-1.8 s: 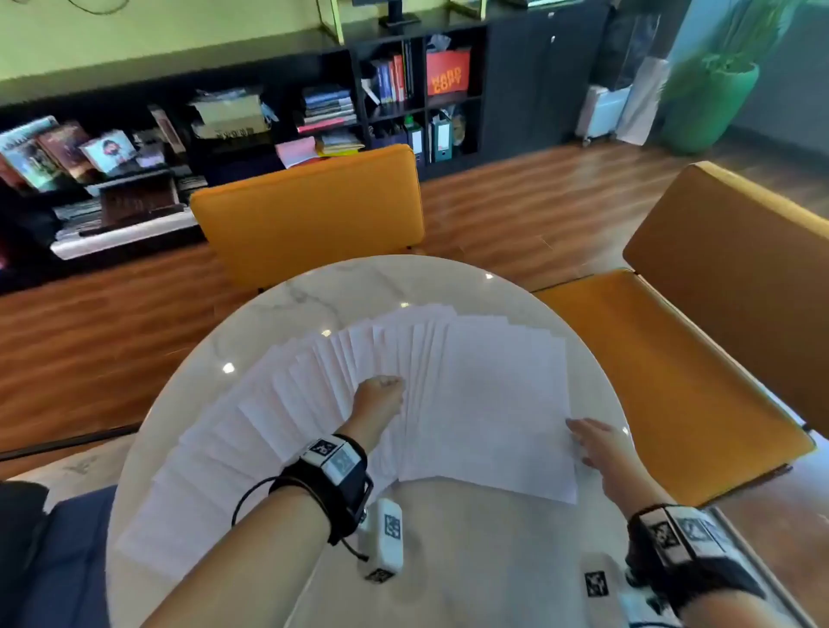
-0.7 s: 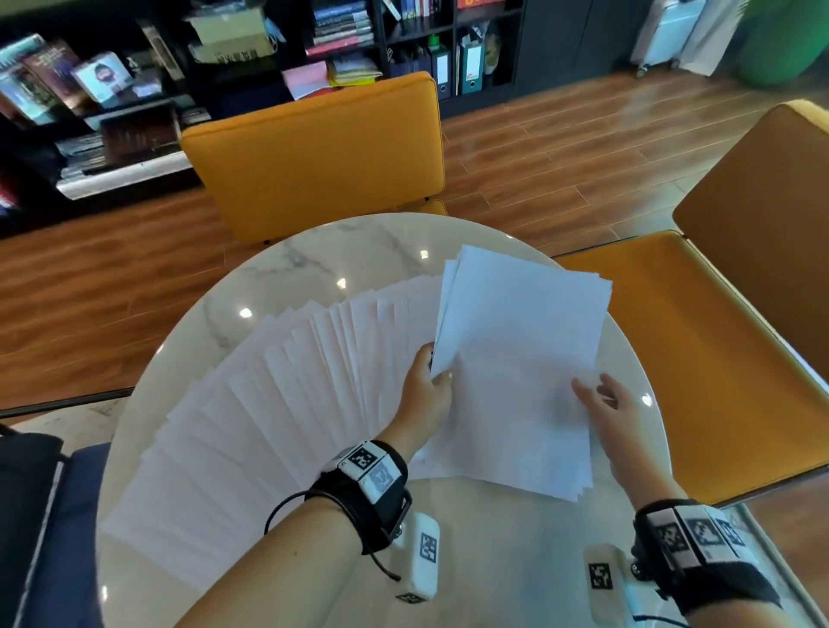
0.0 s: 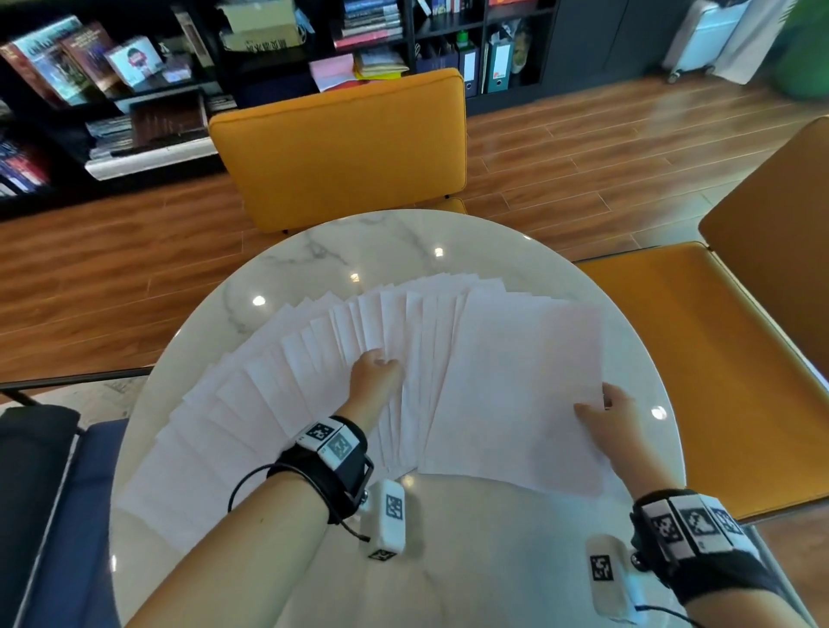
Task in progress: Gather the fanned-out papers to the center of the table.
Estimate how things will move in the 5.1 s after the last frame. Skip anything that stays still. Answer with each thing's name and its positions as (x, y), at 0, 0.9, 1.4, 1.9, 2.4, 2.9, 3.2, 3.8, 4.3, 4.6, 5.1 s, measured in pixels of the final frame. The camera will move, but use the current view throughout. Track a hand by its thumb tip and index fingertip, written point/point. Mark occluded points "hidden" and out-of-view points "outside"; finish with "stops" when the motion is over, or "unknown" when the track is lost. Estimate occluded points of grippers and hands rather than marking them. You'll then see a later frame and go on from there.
white paper sheets: (486, 391) (477, 378) (482, 377) (465, 399) (447, 392) (458, 384) (457, 389) (432, 404) (419, 401) (418, 404) (428, 394)
left hand: (394, 364)/(393, 350) (424, 362)/(416, 347) (444, 370)/(417, 349) (360, 380)/(357, 366) (379, 356)/(368, 356) (401, 369)/(394, 346) (397, 377)/(390, 359) (312, 400)/(319, 385) (342, 380)/(329, 377) (375, 367)/(355, 369) (386, 383)/(373, 362)
right hand: (577, 405)/(582, 390) (545, 388)/(564, 374) (538, 382)/(539, 362) (533, 384)/(546, 369) (509, 378)/(518, 379) (509, 368)/(533, 348) (506, 380)/(503, 372) (500, 390)/(502, 374) (474, 382)/(479, 365) (453, 377)/(468, 358) (475, 370)/(479, 348)

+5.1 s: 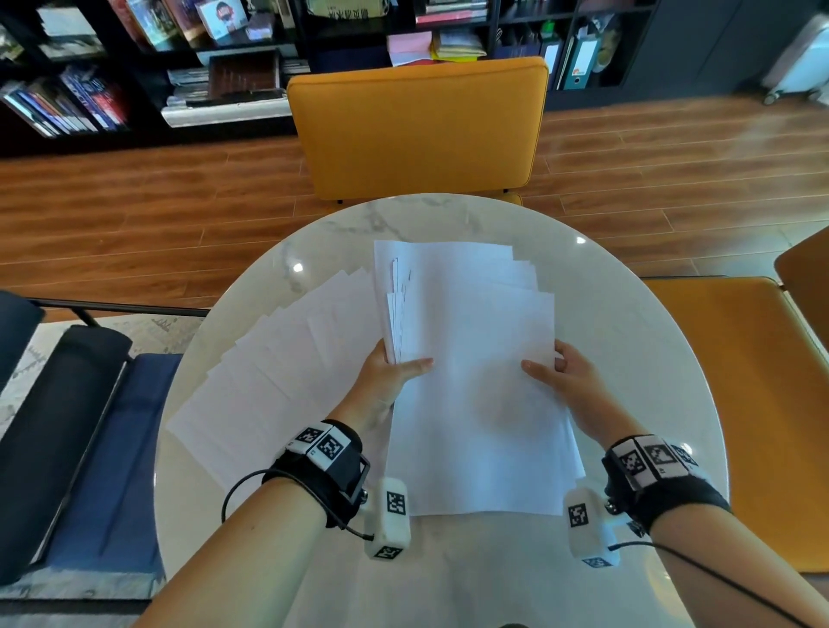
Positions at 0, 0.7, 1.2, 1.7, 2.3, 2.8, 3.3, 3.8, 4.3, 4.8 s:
white paper sheets: (473, 382) (470, 414) (456, 404) (457, 398) (461, 382) (462, 395) (451, 400) (444, 403) (447, 401) (450, 383)
left hand: (434, 363)/(424, 340) (432, 373)/(411, 358) (351, 364)/(334, 369) (399, 344)/(385, 347) (411, 345)/(400, 328) (397, 356)/(387, 341) (334, 399)/(300, 402) (343, 376)/(327, 368) (369, 336)/(351, 337) (390, 330)/(374, 308)
right hand: (524, 367)/(529, 346) (508, 398)/(512, 384) (517, 380)/(524, 361) (499, 380)/(507, 361) (506, 363)/(519, 337) (497, 374)/(504, 364) (502, 372)/(512, 362) (487, 373)/(498, 360) (481, 374)/(491, 360) (496, 366)/(506, 339)

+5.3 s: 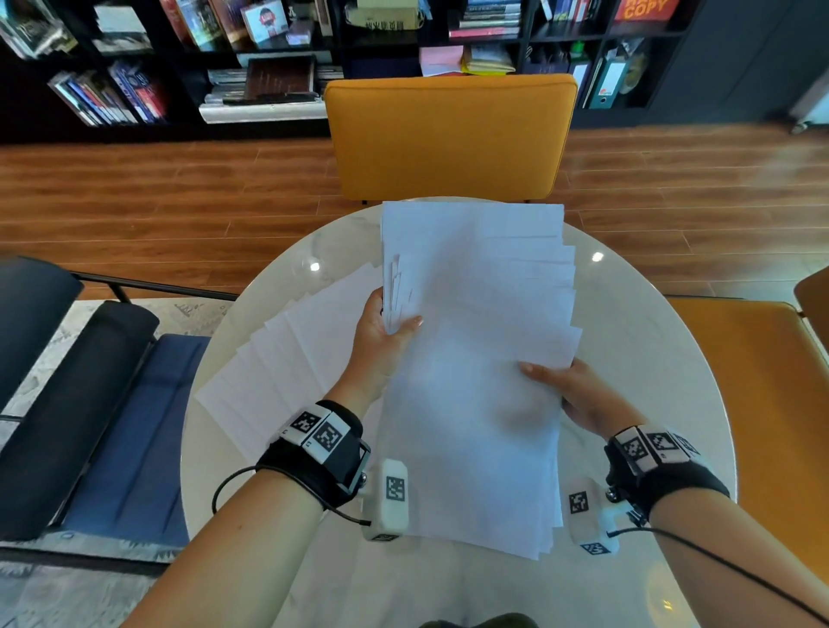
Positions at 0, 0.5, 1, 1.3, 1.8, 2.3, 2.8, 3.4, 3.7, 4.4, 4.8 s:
white paper sheets: (474, 375) (458, 394) (448, 408) (444, 403) (448, 398) (447, 393) (430, 390) (420, 429) (422, 425) (424, 410) (414, 401)
left hand: (419, 315)/(406, 293) (367, 339)/(356, 326) (298, 383)/(278, 388) (325, 359)/(297, 363) (361, 357)/(359, 339) (383, 354)/(369, 331) (367, 352)/(358, 332) (269, 417)/(242, 415) (294, 393)/(251, 396) (343, 355)/(337, 355) (353, 360)/(338, 345)
right hand: (524, 372)/(516, 351) (496, 373)/(501, 364) (496, 379)/(502, 369) (493, 381)/(496, 373) (493, 373)/(498, 358) (489, 373)/(497, 357) (472, 374)/(475, 366) (462, 394)/(473, 377) (466, 394)/(475, 378) (462, 383)/(472, 367) (453, 376)/(474, 351)

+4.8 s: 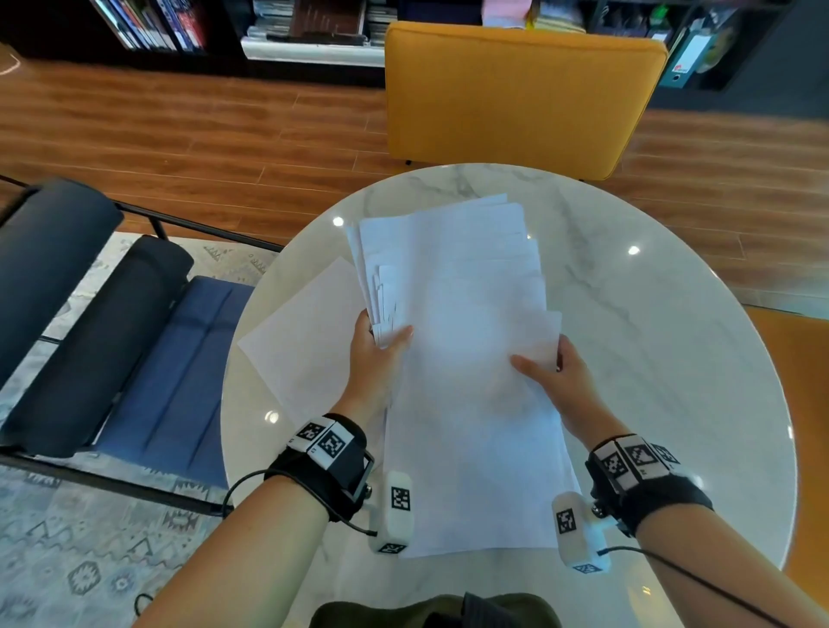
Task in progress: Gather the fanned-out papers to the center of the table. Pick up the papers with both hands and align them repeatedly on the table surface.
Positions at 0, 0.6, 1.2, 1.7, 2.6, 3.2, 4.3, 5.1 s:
white paper sheets: (466, 378) (464, 408) (459, 400) (464, 409) (480, 242) (511, 291) (521, 335) (524, 354)
left hand: (409, 328)/(394, 310) (398, 342)/(382, 327) (315, 380)/(307, 386) (398, 325)/(394, 327) (413, 236)/(370, 193) (430, 274)/(403, 237) (438, 272)/(425, 248) (447, 275)/(434, 255)
right hand: (512, 358)/(532, 335) (506, 380)/(511, 367) (512, 377)/(515, 364) (503, 376)/(515, 352) (540, 273)/(542, 270) (580, 290)/(587, 274) (606, 322)/(611, 295) (593, 327)/(613, 298)

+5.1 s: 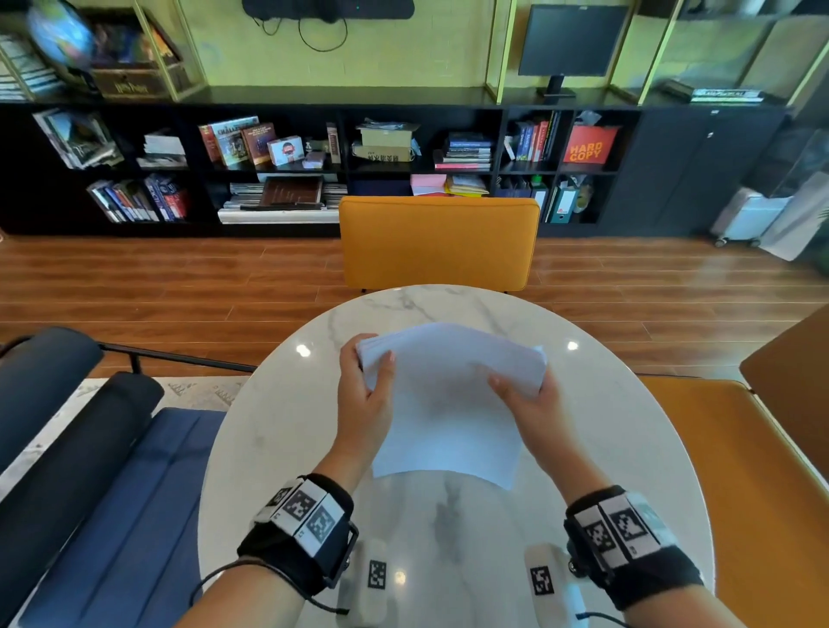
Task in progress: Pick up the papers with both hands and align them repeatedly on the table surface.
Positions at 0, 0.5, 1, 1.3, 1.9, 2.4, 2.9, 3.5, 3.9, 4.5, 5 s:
white paper sheets: (449, 401) (447, 410) (425, 405) (441, 406) (462, 434) (464, 431) (469, 434) (461, 375) (462, 375) (466, 398) (464, 406)
left hand: (389, 351)/(379, 339) (382, 388)/(375, 388) (410, 345)/(398, 346) (364, 358)/(304, 319) (383, 400)/(365, 389) (382, 421)/(375, 413) (385, 441)/(384, 430) (435, 318)/(434, 318) (395, 343)/(388, 327) (403, 404)/(402, 385) (392, 411)/(391, 399)
right hand: (492, 376)/(502, 357) (487, 397)/(509, 370) (464, 364)/(461, 359) (509, 379)/(513, 372) (528, 428)/(529, 412) (517, 453)/(521, 438) (523, 470)/(521, 460) (500, 352)/(503, 339) (508, 365)/(508, 354) (512, 417)/(506, 410) (498, 450)/(499, 439)

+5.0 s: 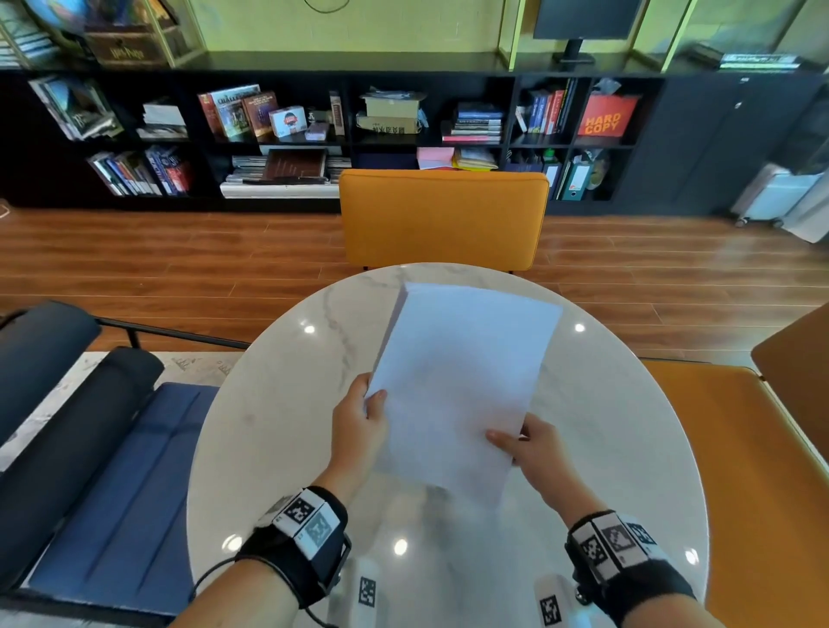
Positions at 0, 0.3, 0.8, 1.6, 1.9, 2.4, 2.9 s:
white paper sheets: (456, 388) (442, 365) (460, 384) (460, 394) (462, 387) (443, 356) (436, 380)
left hand: (381, 392)/(381, 379) (376, 340)/(386, 332) (372, 339)/(355, 336) (374, 392)/(368, 371) (372, 371)/(372, 355) (392, 299)/(398, 297) (359, 332)/(286, 338)
right hand: (490, 433)/(492, 423) (520, 368)/(586, 316) (522, 349)/(524, 343) (518, 408)/(519, 400) (525, 406)/(529, 391) (522, 366)/(517, 362) (517, 389)/(509, 381)

